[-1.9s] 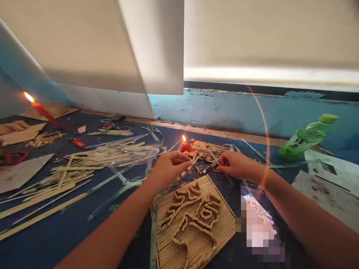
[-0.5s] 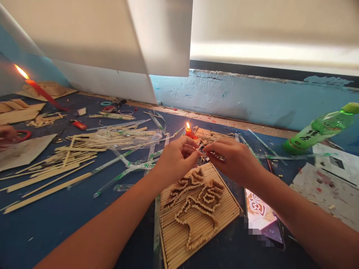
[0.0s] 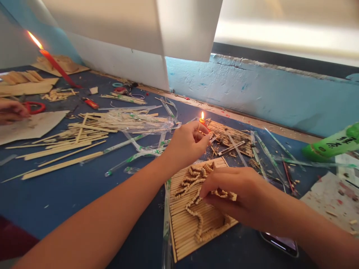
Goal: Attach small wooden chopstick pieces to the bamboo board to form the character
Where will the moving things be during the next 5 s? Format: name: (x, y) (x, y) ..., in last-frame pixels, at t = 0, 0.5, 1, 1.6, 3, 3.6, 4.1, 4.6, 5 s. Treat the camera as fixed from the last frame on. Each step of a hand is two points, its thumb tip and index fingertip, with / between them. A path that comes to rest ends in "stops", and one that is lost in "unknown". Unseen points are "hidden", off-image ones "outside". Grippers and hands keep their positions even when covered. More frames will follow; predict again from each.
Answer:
small wooden chopstick piece: (200, 198) (193, 208) (192, 209) (192, 208) hidden hidden hidden hidden hidden
left hand: (212, 138)/(210, 137) (211, 140)/(210, 138) (211, 142)/(211, 139) (210, 141)/(210, 140) (218, 143)/(214, 143) (223, 147)/(216, 146) (225, 147)/(217, 147) stops
right hand: (210, 200)/(205, 203) (200, 210)/(198, 214) (199, 212)/(201, 218) (202, 212)/(202, 216) (322, 202)/(305, 188) outside outside outside outside

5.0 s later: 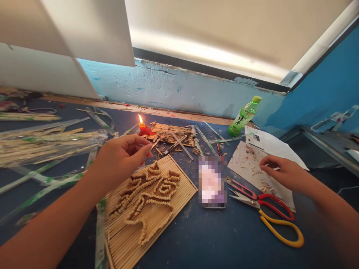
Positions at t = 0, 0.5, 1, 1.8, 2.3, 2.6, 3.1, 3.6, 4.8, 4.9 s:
small wooden chopstick piece: (261, 166) (195, 151) (146, 140) (134, 136) stops
translucent glue stick: (182, 146) (182, 146) (182, 146) (160, 126) (158, 126) (158, 126) (158, 126) stops
left hand: (152, 147)/(152, 149) (161, 154)/(163, 151) (148, 145)/(149, 142) (137, 137)/(134, 137) (134, 135)/(134, 138) (133, 134)/(132, 135) (128, 129)/(128, 134) (127, 130)/(125, 131) (134, 134)/(132, 135) (135, 135)/(131, 135)
right hand: (260, 168)/(261, 168) (195, 151)/(195, 149) (171, 148)/(176, 144) (171, 130)/(169, 132) (168, 130)/(165, 129) (168, 131)/(165, 130) (169, 131)/(165, 132) (168, 132)/(165, 134) (167, 133)/(165, 138) (168, 133)/(165, 137)

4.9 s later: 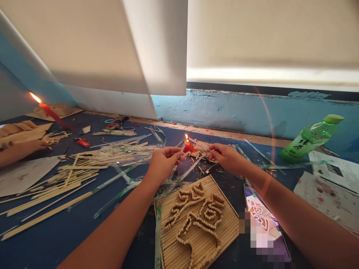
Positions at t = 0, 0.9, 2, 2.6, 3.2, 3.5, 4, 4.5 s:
small wooden chopstick piece: (185, 154) (184, 155) (185, 152) (190, 157) (194, 159) (198, 162) (191, 199) (180, 235)
translucent glue stick: (201, 147) (200, 152) (222, 152) (221, 175) stops
left hand: (187, 153)/(183, 152) (184, 151)/(181, 152) (187, 151)/(186, 155) (192, 159)/(191, 165) (196, 164)/(199, 167) (198, 164)/(201, 165) (190, 156)/(190, 164) (190, 158)/(190, 165)
right hand: (212, 152)/(208, 156) (209, 160)/(209, 163) (226, 166)/(230, 167) (218, 168)/(226, 167) (199, 164)/(197, 165) (201, 164)/(198, 164) (199, 199)/(194, 204) (191, 235)/(190, 244)

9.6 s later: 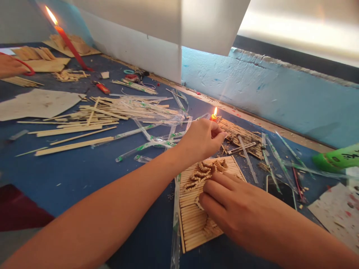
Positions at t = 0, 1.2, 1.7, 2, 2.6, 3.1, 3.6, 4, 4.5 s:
right hand: (213, 211)/(211, 212) (216, 214)/(211, 214) (227, 213)/(211, 209) (226, 210)/(208, 209) (212, 212)/(199, 206) (215, 204)/(200, 204) (217, 203)/(205, 207) (217, 204)/(206, 208) (211, 205)/(207, 210)

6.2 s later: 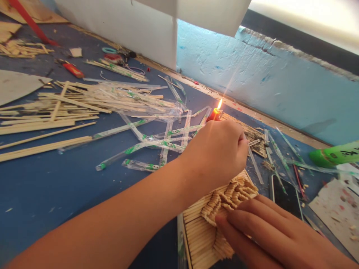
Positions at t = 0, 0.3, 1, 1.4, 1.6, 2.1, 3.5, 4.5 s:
small wooden chopstick piece: hidden hidden hidden hidden hidden hidden outside (307, 167)
left hand: (242, 140)/(238, 154) (242, 141)/(238, 154) (241, 140)/(238, 154) (241, 140)/(238, 153) (243, 141)/(240, 154) (244, 142)/(239, 151) (257, 136)/(242, 137) (214, 58)/(199, 62)
right hand: (240, 224)/(225, 230) (238, 228)/(221, 232) (236, 225)/(223, 230) (234, 225)/(225, 232) (242, 229)/(225, 231) (291, 218)/(272, 199) outside/(358, 244) (304, 168)/(303, 164)

